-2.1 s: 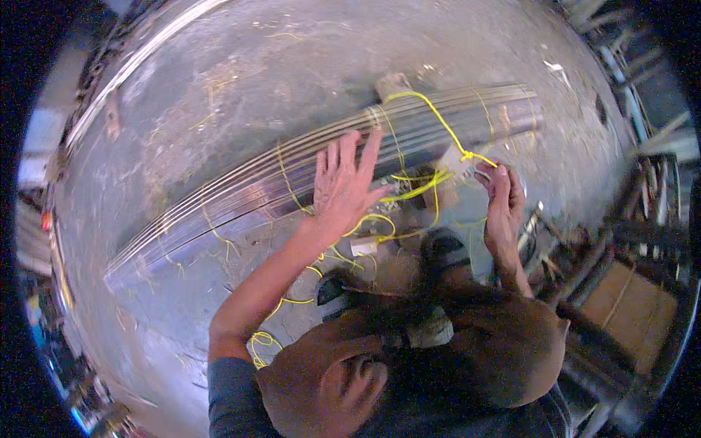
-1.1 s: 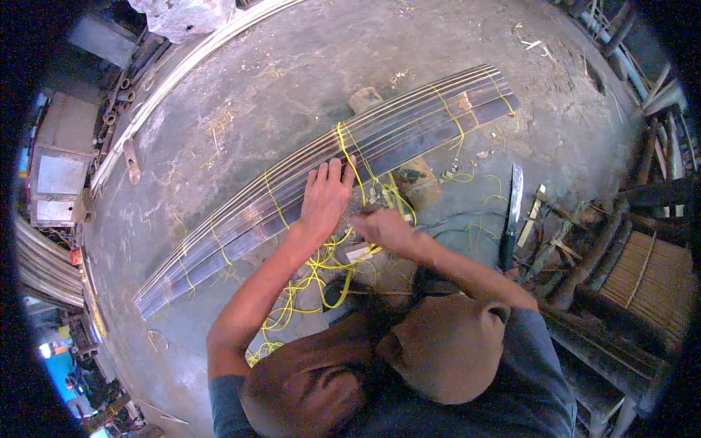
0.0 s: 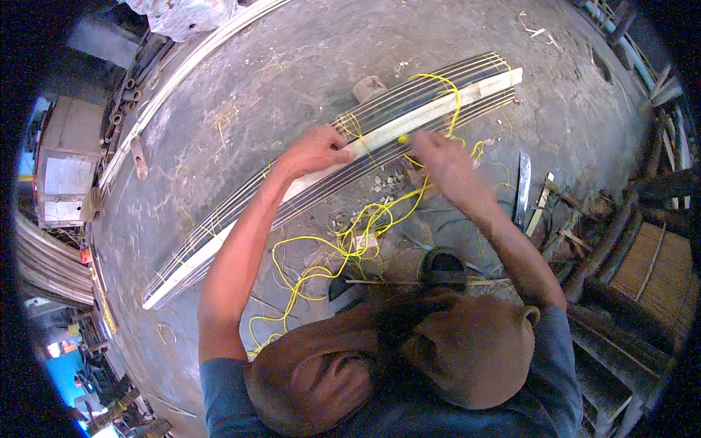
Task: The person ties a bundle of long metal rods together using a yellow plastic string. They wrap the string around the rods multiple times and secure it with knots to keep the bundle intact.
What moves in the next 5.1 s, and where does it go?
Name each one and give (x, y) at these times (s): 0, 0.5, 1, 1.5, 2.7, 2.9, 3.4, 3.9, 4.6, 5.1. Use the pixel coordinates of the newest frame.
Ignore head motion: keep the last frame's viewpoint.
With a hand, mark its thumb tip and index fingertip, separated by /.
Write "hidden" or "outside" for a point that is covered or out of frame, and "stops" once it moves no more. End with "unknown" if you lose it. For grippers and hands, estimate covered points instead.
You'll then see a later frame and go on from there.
yellow plastic string: (367, 224) (365, 220) (367, 217) (359, 221) (376, 207) (359, 216) (364, 202) (367, 204) (372, 209) (374, 205)
small wooden block: (429, 160) (416, 161) (416, 161) hidden (388, 159) (381, 165) (382, 181) (384, 184) (386, 189) (368, 171)
left hand: (348, 157)/(336, 154) (348, 155)/(335, 158) (349, 160)/(341, 153) (351, 166)/(346, 150) (364, 149)/(355, 150) (357, 150)/(350, 148) (367, 174)/(363, 169) (374, 148)/(368, 137) (386, 149)/(383, 138) (387, 131)/(374, 134)
right hand: (424, 159)/(419, 140) (379, 172)/(381, 160) (369, 160)/(378, 143) (368, 151)/(370, 141) (459, 87)/(472, 88) (440, 131)/(443, 150) (307, 62)/(321, 61) (437, 108)/(441, 127) (424, 141)/(417, 145) (408, 143)/(407, 142)

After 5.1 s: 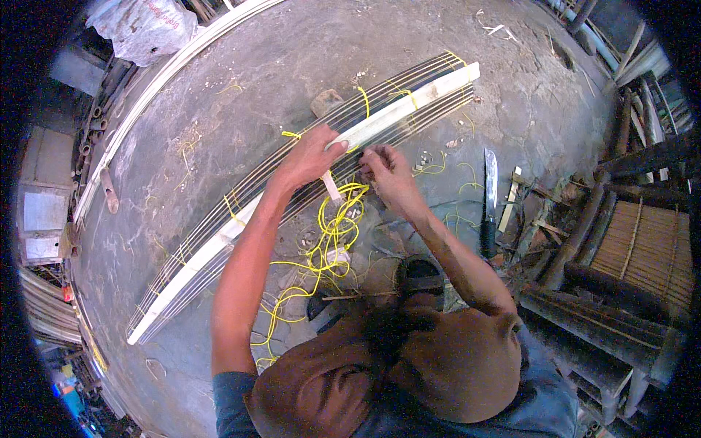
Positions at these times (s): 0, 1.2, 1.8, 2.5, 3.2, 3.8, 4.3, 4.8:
bundle of long slats: (294, 177) (273, 194) (269, 196) (274, 196) (277, 191) (273, 193) stops
yellow plastic string: (342, 219) (329, 230) stops
small wooden block: (331, 186) (319, 180) (338, 180) (355, 208) hidden hidden hidden hidden
left hand: (347, 144)/(334, 148) (300, 153)/(298, 156) (303, 155)/(299, 151) (314, 190)/(310, 184) (329, 182)/(320, 179) (322, 186)/(317, 182) stops
right hand: (370, 153)/(369, 152) (345, 168)/(338, 165) (331, 172)/(326, 180) (341, 190)/(339, 188) (346, 198)/(342, 183) (337, 152)/(332, 143) (336, 169)/(327, 158) (345, 172)/(338, 161)

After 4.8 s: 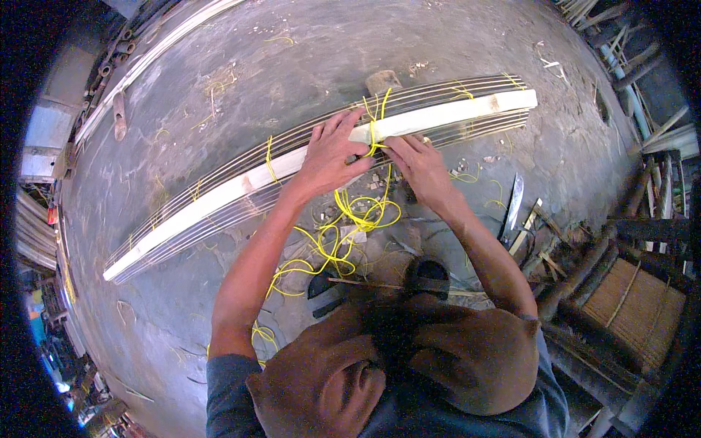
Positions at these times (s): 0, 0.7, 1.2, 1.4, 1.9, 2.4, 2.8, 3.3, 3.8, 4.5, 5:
left hand: (366, 165)/(361, 159) (375, 153)/(363, 149) (373, 154)/(365, 153) (368, 155)/(363, 150) (364, 155)/(361, 148) (365, 150)/(361, 141) (368, 149)/(364, 144) (378, 160)/(386, 149) (378, 162)/(381, 152) (368, 160)/(358, 117) (347, 245)/(337, 228)
right hand: (392, 156)/(389, 144) (383, 178)/(385, 169) (400, 156)/(389, 155) (389, 147)/(386, 137) (384, 143)/(384, 132) (377, 150)/(379, 147) (384, 156)/(387, 139) (389, 156)/(398, 130) (398, 167)/(408, 132) (420, 171)/(425, 141) (394, 206)/(401, 197)

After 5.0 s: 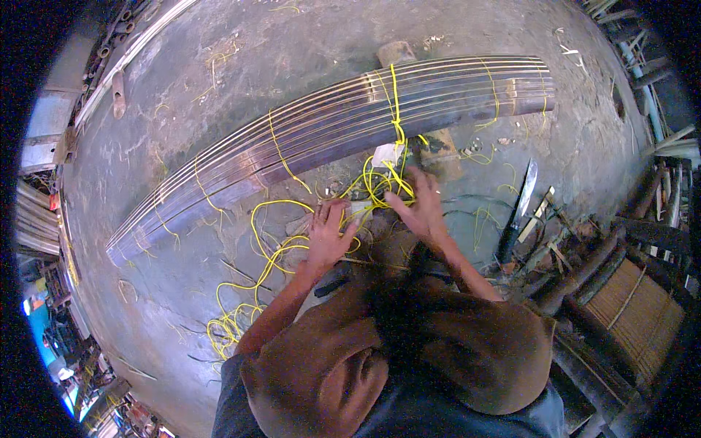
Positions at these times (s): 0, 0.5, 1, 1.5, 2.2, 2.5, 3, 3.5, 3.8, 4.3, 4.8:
yellow plastic string: (378, 192) (422, 218) (417, 210) (400, 201) (325, 228) (306, 222) (340, 249) (250, 369) (248, 326) (332, 382) (293, 337)
small wooden block: (359, 211) (359, 211) (359, 211) (315, 197) (240, 330) (152, 261) (213, 361) (200, 427) (250, 411) (585, 405) outside
left hand: (354, 222)/(344, 204) (403, 303)/(410, 290) (373, 251)/(373, 215) (323, 207)/(306, 186) (246, 334)/(241, 296) (135, 267)/(143, 250) (225, 369)/(217, 355) (239, 433)/(209, 403) outside/(216, 422) outside/(259, 428) (279, 380)/(298, 379)
right hand: (405, 184)/(412, 174) (524, 187)/(513, 194) (540, 202)/(529, 207) (532, 193)/(530, 189) (359, 185)/(353, 182) (391, 199)/(380, 204) (479, 201)/(472, 202) (245, 400)/(265, 379) (253, 391)/(270, 373) (600, 408)/(585, 392) outside

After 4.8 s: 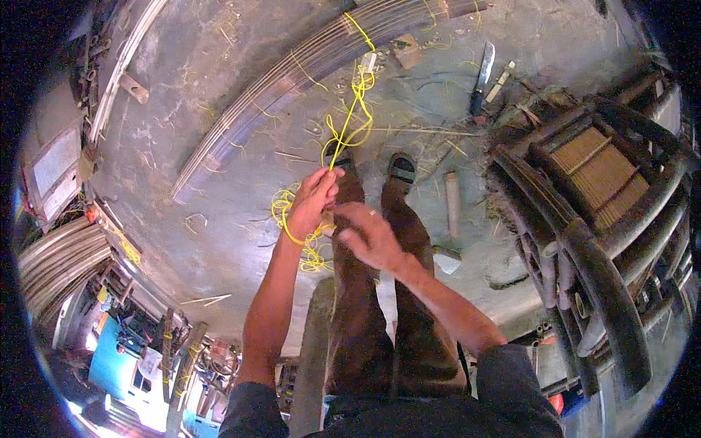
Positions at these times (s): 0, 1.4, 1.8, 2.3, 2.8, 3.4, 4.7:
yellow plastic string: (337, 151) (332, 124) (364, 141) (369, 153) (349, 147) (404, 134) (383, 124)
small wooden block: (326, 222) (358, 155) (374, 179) (395, 211) (391, 197) (386, 180) hidden
left hand: (334, 174)/(343, 176) (326, 139)/(331, 145) (355, 175)/(353, 176) (366, 206)/(364, 208) (341, 175)/(346, 180) (367, 190)/(364, 194) (366, 99)/(368, 99)
right hand: (343, 227)/(339, 213) (419, 136)/(409, 139) (468, 170)/(459, 174) (401, 173)/(396, 175) (346, 190)/(347, 184) (414, 159)/(409, 170) (403, 160)/(402, 160)

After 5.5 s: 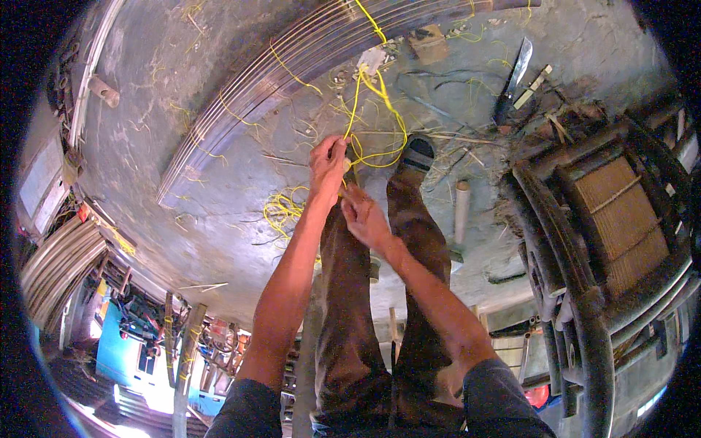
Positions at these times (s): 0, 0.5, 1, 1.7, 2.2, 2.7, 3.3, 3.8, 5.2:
yellow plastic string: (367, 142) (359, 143) (363, 129) (365, 121) (352, 124) (332, 113) (337, 89) (324, 94) (334, 112)
small wooden block: (344, 166) (330, 105) hidden hidden hidden hidden hidden hidden (295, 105)
left hand: (342, 140)/(347, 141) (317, 126)/(318, 127) (337, 105)/(329, 107) (343, 103)/(338, 102) (310, 102)/(304, 104) (300, 99)/(294, 103) (308, 106)/(298, 111) (308, 111)/(300, 117) (284, 106)/(278, 110)
right hand: (346, 202)/(345, 191) (385, 60)/(376, 69) (379, 120)/(388, 114) (396, 95)/(387, 99) (518, 234)/(518, 236) (487, 368)/(492, 379) (323, 114)/(348, 85) (313, 116)/(313, 124) (412, 213)/(416, 204)

